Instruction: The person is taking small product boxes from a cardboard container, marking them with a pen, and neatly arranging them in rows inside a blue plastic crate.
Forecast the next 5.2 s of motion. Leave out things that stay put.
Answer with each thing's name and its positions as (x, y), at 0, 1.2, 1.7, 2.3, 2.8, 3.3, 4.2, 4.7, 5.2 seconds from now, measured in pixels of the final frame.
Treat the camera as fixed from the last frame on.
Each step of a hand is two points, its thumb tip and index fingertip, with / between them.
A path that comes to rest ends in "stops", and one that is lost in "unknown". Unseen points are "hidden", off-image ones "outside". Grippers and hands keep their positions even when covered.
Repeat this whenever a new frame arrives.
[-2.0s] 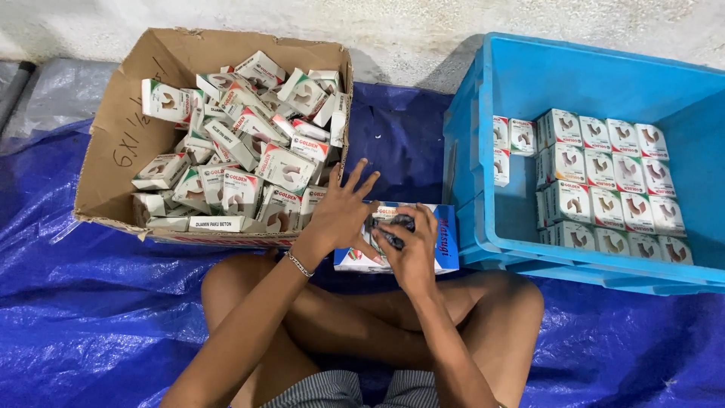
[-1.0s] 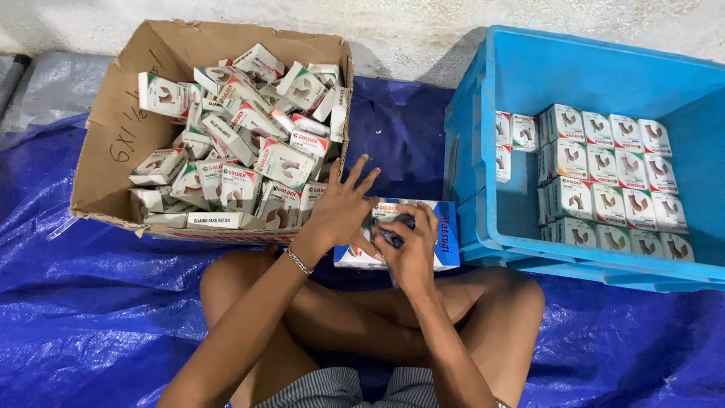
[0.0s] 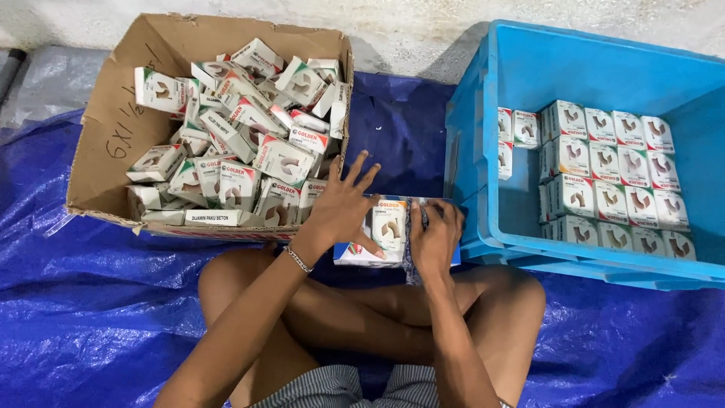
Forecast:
blue patterned cloth: (412, 236) (412, 234) (407, 280) (412, 243) (407, 281) (416, 255) (408, 231) (408, 267) (406, 240)
left hand: (382, 257)/(377, 200) (380, 256)/(377, 201) (383, 259)/(376, 202) (383, 256)/(376, 201) (384, 257)/(373, 202) (392, 251)/(357, 213) (394, 251)/(370, 208) stops
right hand: (416, 203)/(419, 212) (414, 197)/(418, 203) (407, 234)/(415, 246) (405, 199)/(411, 200) (405, 246)/(413, 231) (408, 248)/(425, 223) (408, 218)/(410, 202) (408, 249)/(405, 239) (404, 222)/(401, 206)

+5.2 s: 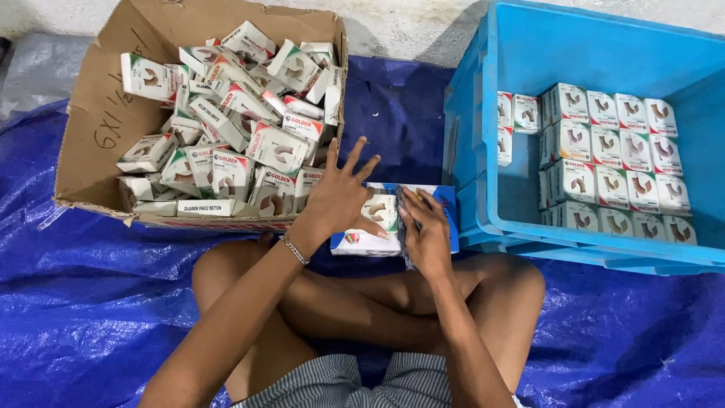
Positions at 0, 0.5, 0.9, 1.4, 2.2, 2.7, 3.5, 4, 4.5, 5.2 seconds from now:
blue patterned cloth: (403, 229) (401, 260) (403, 237) (401, 256) (402, 222) (402, 264) (402, 258) (398, 260) (402, 251) (411, 223)
left hand: (387, 238)/(370, 196) (388, 237)/(368, 196) (386, 237)/(369, 197) (387, 237)/(368, 196) (388, 237)/(368, 196) (387, 239)/(369, 196) (386, 238)/(368, 196) (392, 228)/(355, 199) (393, 217)/(367, 184) (386, 248)/(383, 187)
right hand: (401, 210)/(398, 194) (401, 244)/(402, 225) (401, 213)/(399, 198) (400, 230)/(400, 216) (397, 197)/(398, 192) (400, 229)/(401, 229) (397, 225)/(406, 219) (392, 240)/(404, 225) (398, 229)/(403, 214) (411, 195)/(410, 183)

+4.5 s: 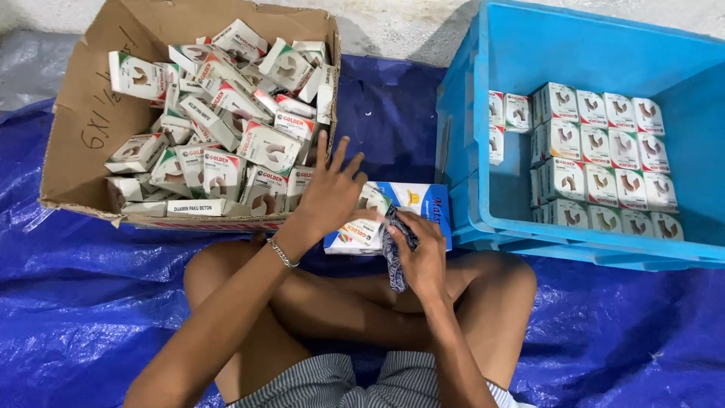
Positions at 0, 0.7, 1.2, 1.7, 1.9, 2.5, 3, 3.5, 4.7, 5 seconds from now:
blue patterned cloth: (395, 249) (404, 222) (399, 267) (402, 223) (402, 234) (400, 249) (400, 249) (400, 248) (399, 222) (399, 257)
left hand: (386, 215)/(360, 182) (380, 246)/(376, 185) stops
right hand: (391, 227)/(396, 213) (403, 193)/(403, 181) (399, 239)/(397, 226) (398, 194)/(399, 184) (398, 202)/(398, 194) (396, 219)/(398, 209) (397, 218)/(395, 211) (398, 217)/(395, 214) (398, 189)/(394, 185) (395, 220)/(393, 221)

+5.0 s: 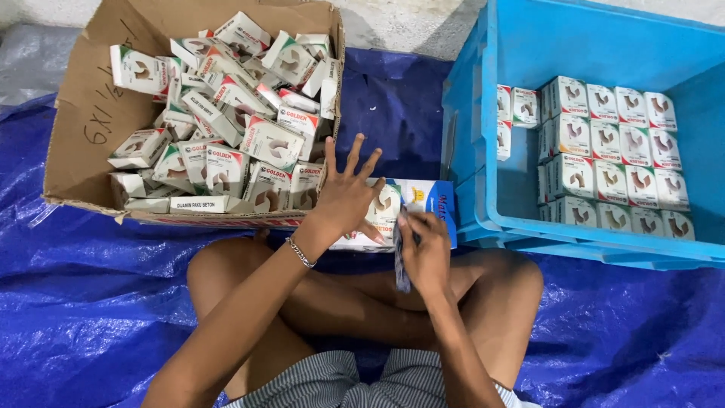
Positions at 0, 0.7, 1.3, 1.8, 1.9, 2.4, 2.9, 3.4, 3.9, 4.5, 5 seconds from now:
blue patterned cloth: (402, 255) (403, 220) (402, 266) (403, 223) (403, 238) (404, 251) (406, 253) (411, 263) (411, 241) (408, 263) (407, 230)
left hand: (382, 242)/(381, 184) (383, 243)/(382, 184) (382, 243)/(382, 184) (384, 242)/(383, 184) (385, 243)/(382, 184) (384, 243)/(382, 184) (385, 244)/(381, 185) (396, 243)/(362, 186) (383, 234)/(372, 187) stops
right hand: (398, 218)/(397, 218) (402, 185)/(401, 190) (399, 224)/(397, 233) (401, 187)/(398, 191) (397, 201)/(398, 206) (401, 210)/(399, 216) (399, 212)/(396, 221) (408, 223)/(411, 224) (411, 204)/(410, 201) (405, 222)/(402, 221) (401, 192)/(400, 192)

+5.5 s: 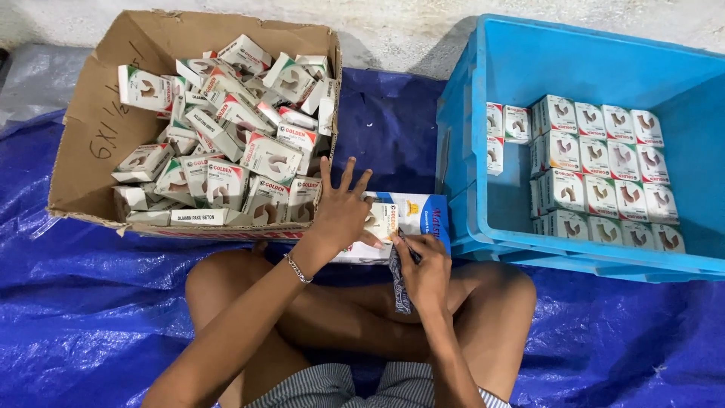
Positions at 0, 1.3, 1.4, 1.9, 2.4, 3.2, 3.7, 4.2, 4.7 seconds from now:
blue patterned cloth: (401, 277) (404, 260) (403, 249) (401, 261) (402, 259) (401, 276) (401, 238) (398, 278) (403, 243)
left hand: (383, 247)/(368, 206) (382, 245)/(369, 204) (383, 246)/(369, 204) (383, 245)/(369, 205) (381, 245)/(371, 204) (381, 247)/(370, 205) (380, 246)/(370, 205) (382, 246)/(367, 206) (396, 242)/(357, 224)
right hand: (395, 236)/(396, 236) (392, 221)/(399, 226) (395, 208)/(402, 213) (391, 220)/(399, 224) (393, 220)/(399, 223) (392, 234)/(398, 240) (395, 203)/(401, 208) (395, 240)/(402, 240) (394, 207)/(404, 206)

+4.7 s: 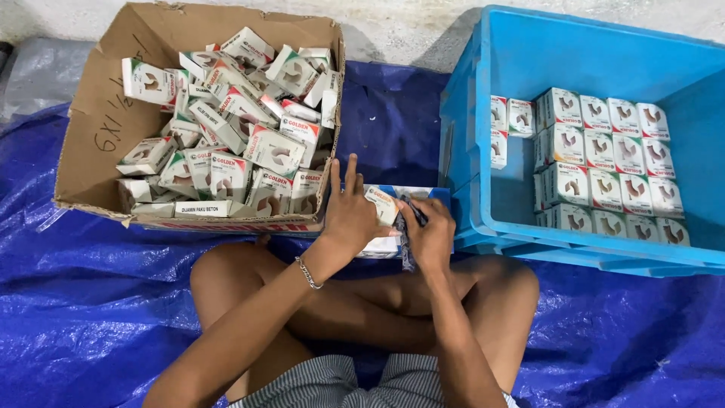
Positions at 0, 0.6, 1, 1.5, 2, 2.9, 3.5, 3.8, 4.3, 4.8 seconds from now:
blue patterned cloth: (406, 236) (407, 243) (406, 273) (405, 238) (405, 261) (405, 272) (405, 244) (401, 278) (408, 240) (410, 228)
left hand: (399, 236)/(360, 218) (387, 254)/(371, 199) (385, 254)/(371, 198) (384, 252)/(372, 197) (385, 253)/(372, 197) (383, 253)/(372, 196) (383, 253)/(372, 196) (385, 254)/(370, 197) (394, 237)/(352, 205) (395, 243)/(373, 196)
right hand: (397, 200)/(407, 200) (399, 206)/(398, 207) (402, 231)/(399, 233) (397, 200)/(393, 200) (398, 221)/(397, 222) (399, 230)/(399, 233) (397, 205)/(394, 209) (400, 242)/(398, 240) (404, 205)/(402, 204) (406, 195)/(404, 191)

